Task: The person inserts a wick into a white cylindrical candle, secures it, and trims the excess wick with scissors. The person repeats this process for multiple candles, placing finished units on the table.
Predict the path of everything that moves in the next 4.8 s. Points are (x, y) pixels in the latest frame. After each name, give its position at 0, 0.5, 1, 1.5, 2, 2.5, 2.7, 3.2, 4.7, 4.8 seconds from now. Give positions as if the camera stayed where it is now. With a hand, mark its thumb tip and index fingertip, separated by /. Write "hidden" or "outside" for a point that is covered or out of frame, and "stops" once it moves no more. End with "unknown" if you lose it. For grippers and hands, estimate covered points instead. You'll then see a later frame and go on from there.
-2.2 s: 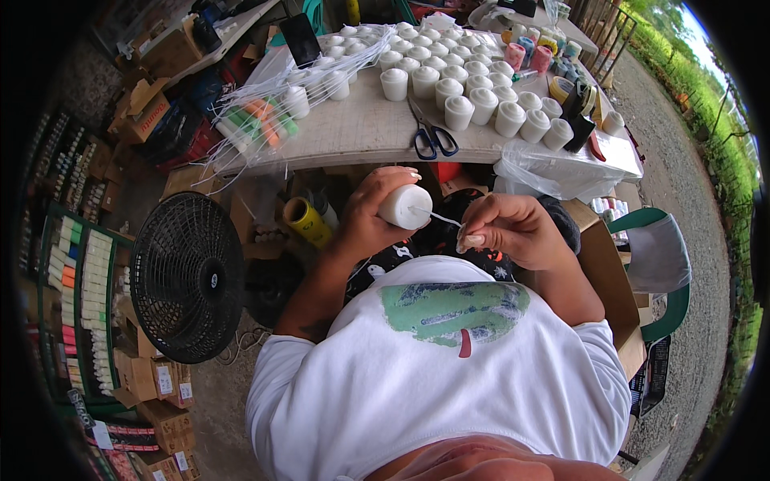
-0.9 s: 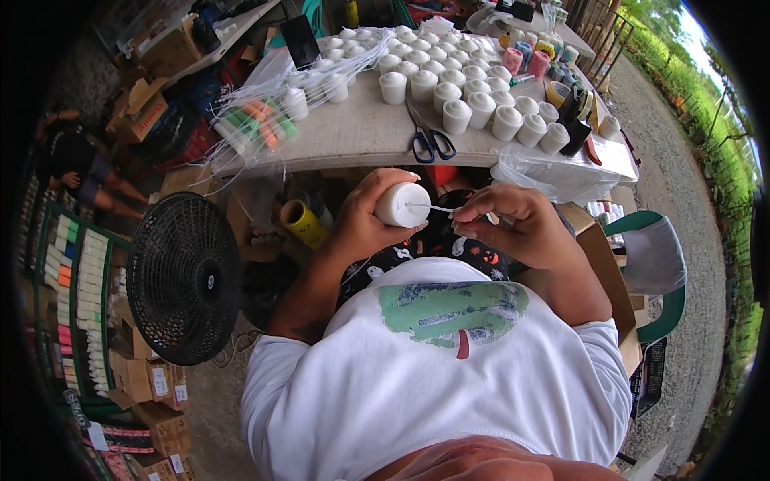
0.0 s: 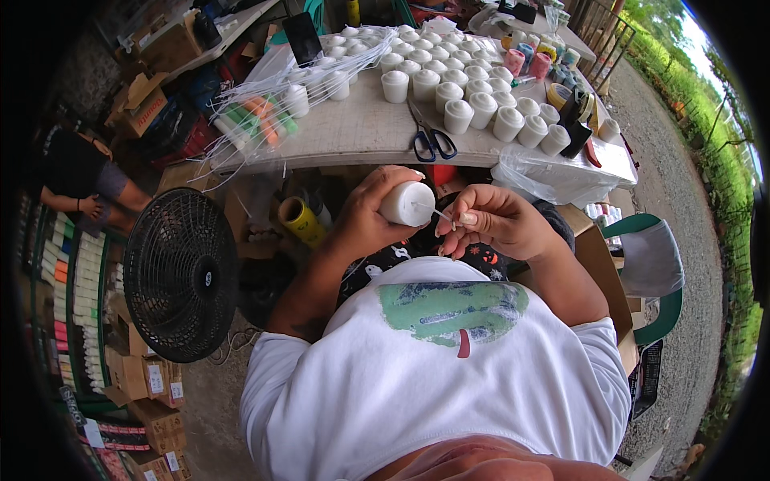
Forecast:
white cylindrical candle: (408, 203) (407, 205) (421, 209) (423, 212) (423, 212) (422, 214) (421, 214) (423, 203) (432, 200) (433, 203)
white wick string: (442, 215) (438, 199) (434, 211) (438, 210) (436, 213) hidden hidden hidden (449, 198) (449, 200)
left hand: (420, 221)/(419, 177) (416, 222)/(416, 178) (433, 230)/(436, 183) stops
right hand: (464, 211)/(456, 218) (460, 204)/(454, 196) (447, 217)/(444, 206) (456, 219)/(447, 207) (453, 222)/(449, 215) (452, 225)/(449, 215) (447, 228)/(445, 213) (448, 224)/(443, 196) (463, 215)/(462, 205) (465, 212)/(464, 202)

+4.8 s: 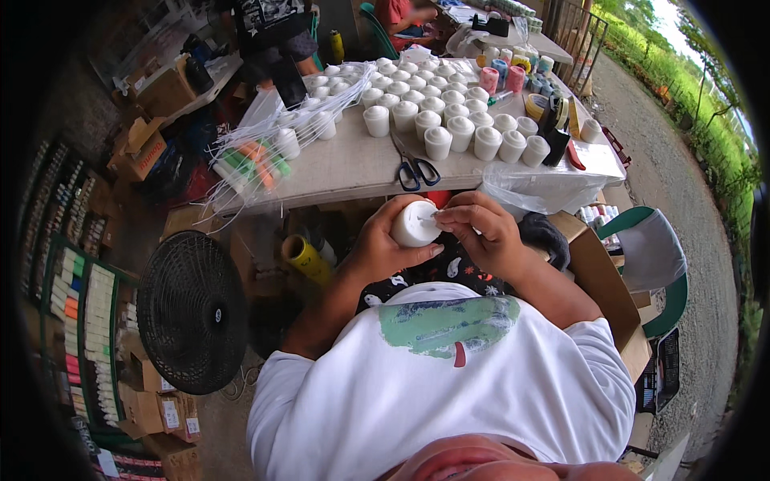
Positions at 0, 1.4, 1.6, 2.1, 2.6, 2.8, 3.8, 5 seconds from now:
white cylindrical candle: (416, 224) (418, 238) (410, 239) (422, 229) (418, 224) (417, 215) (425, 241) (433, 252)
white wick string: (428, 219) (424, 228) (417, 232) (430, 221) (427, 224) (426, 209) hidden hidden
left hand: (436, 253)/(426, 206) (437, 278)/(416, 192) (430, 280)/(417, 207) (440, 258)/(431, 208) (433, 252)/(426, 200) (433, 242)/(422, 188) (441, 271)/(434, 227) (445, 274)/(436, 230)
right hand: (445, 229)/(442, 220) (435, 225)/(430, 216) (430, 231)/(428, 223) (433, 221)/(432, 214) (440, 227)/(436, 219) (434, 214)/(431, 204) (437, 238)/(439, 229) (449, 247)/(440, 228)

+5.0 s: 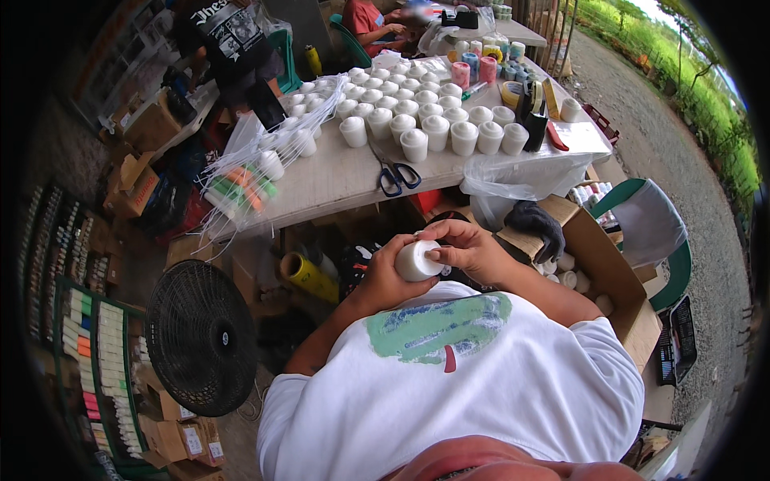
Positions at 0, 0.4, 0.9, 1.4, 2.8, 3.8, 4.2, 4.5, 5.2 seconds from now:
white cylindrical candle: (419, 261) (392, 221) (387, 223) (396, 242) (397, 243) (386, 229) (379, 228) (380, 228) (389, 246)
left hand: (435, 281)/(419, 239) (413, 241)/(394, 196) (409, 241)/(387, 196) (415, 260)/(398, 221) (414, 255)/(395, 223) (406, 241)/(385, 199) (403, 243)/(380, 201) (405, 245)/(381, 208) (408, 254)/(385, 218)
right hand: (433, 254)/(422, 236) (409, 212)/(393, 193) (399, 209)/(383, 196) (407, 236)/(396, 220) (411, 235)/(393, 214) (393, 215)/(378, 207) (383, 223)/(369, 207) (385, 221)/(370, 207) (392, 244)/(371, 225)

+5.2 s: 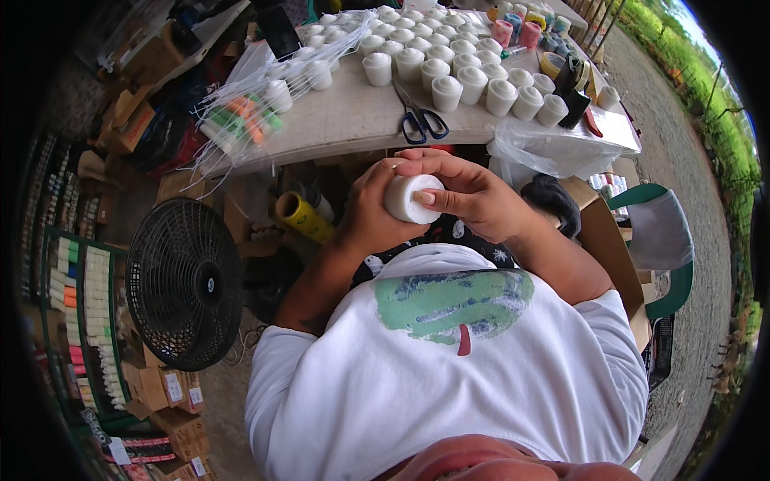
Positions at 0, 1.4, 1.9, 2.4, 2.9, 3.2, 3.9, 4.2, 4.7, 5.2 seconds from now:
white cylindrical candle: (414, 198) (374, 187) (384, 182) (422, 163) (407, 162) (410, 156) (411, 159) (408, 158) (387, 153) (372, 116)
blue-handled scissors: (415, 112) (410, 102) (452, 195) (550, 150) (598, 172) (588, 160) (575, 137) (575, 126) (519, 160) (456, 204)
white wick string: hidden (372, 184) (358, 248) (466, 163) (392, 231) (395, 224) (387, 231) (385, 234) (393, 225) (318, 236)
left hand: (430, 210)/(413, 166) (402, 201)/(376, 167) (412, 196)/(387, 162) (435, 178)/(420, 141) (423, 178)/(407, 142) (426, 175)/(410, 137) (422, 172)/(408, 132) (420, 177)/(406, 138) (408, 177)/(375, 129) (360, 134)/(359, 105)
right hand: (422, 198)/(399, 172) (410, 127)/(408, 110) (452, 216)/(440, 187) (502, 194)/(521, 128) (515, 185)/(561, 122) (486, 171)/(519, 109) (495, 163)/(522, 101) (488, 155)/(515, 97) (505, 185)/(513, 156) (469, 226)/(464, 203)

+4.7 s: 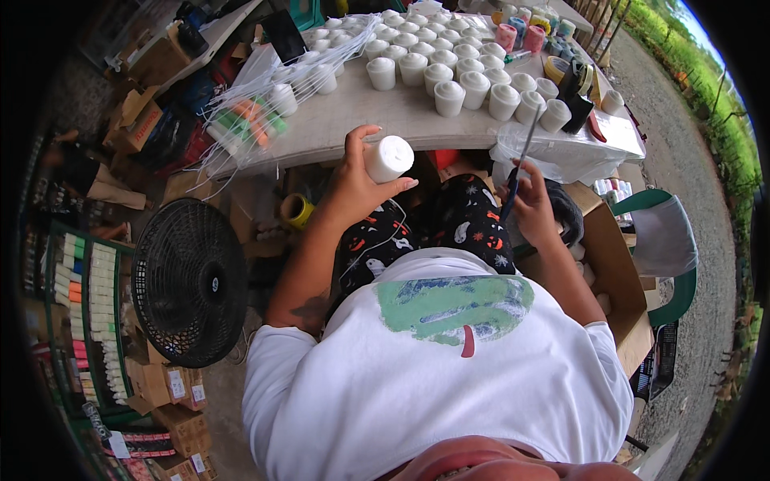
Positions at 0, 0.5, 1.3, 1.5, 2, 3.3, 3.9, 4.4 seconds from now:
white cylindrical candle: (387, 159) (374, 121) (408, 96) stops
blue-handled scissors: (520, 166) (458, 210) (449, 203) (426, 217) (426, 218) (439, 212) (445, 207) (429, 133)
white wick string: (391, 231) (320, 240) (377, 157) (377, 157) (377, 157) (377, 157) (374, 172) (342, 166)
left hand: (408, 183)/(376, 135) (362, 139)/(362, 111) (405, 245)/(398, 223) (406, 244)/(399, 223) (404, 243)/(399, 223) (360, 130)/(355, 117) (388, 134)/(378, 128) (372, 103)/(369, 101)
right hand: (506, 191)/(514, 162) (471, 232)/(466, 209) (452, 222)/(456, 199) (430, 231)/(432, 213) (431, 236)/(434, 214) (431, 229)/(440, 213) (439, 222)/(440, 209) (446, 133)/(414, 151)

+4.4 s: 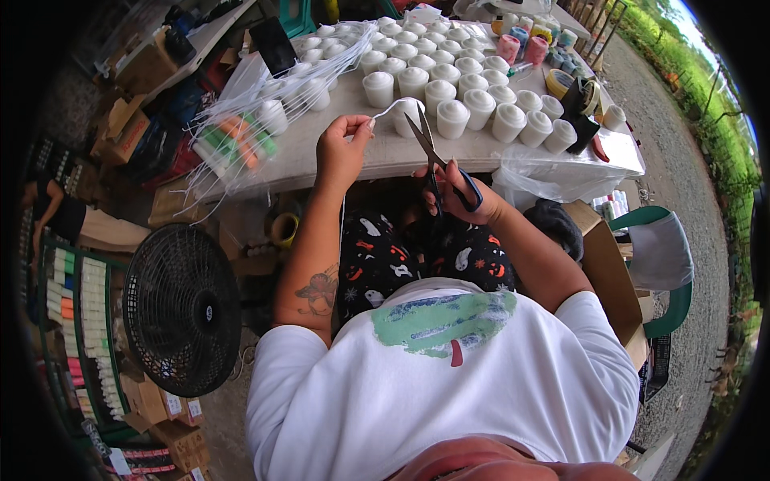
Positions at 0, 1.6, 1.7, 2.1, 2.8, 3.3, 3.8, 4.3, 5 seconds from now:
blue-handled scissors: (436, 161) (573, 199) (584, 190) (612, 177) (604, 141) stops
white wick string: (344, 204) (387, 252) (386, 251) (388, 235) (401, 244) (476, 221) (486, 248) (488, 261) (487, 274)
left hand: (372, 124)/(368, 121) (397, 223)/(402, 223) (394, 221)/(399, 222) (405, 206)/(407, 196) (416, 219)/(420, 211) (461, 224)/(459, 220) (340, 272)/(344, 267) (324, 270)/(328, 268) (314, 255)/(317, 252)
right hand: (452, 160)/(417, 176) (577, 219)/(578, 194) (582, 206)/(585, 181) (606, 178)/(606, 170) (613, 122)/(617, 118) (484, 189)/(467, 189) (658, 209)/(640, 190) (685, 238)/(674, 217) (674, 245)/(665, 229)

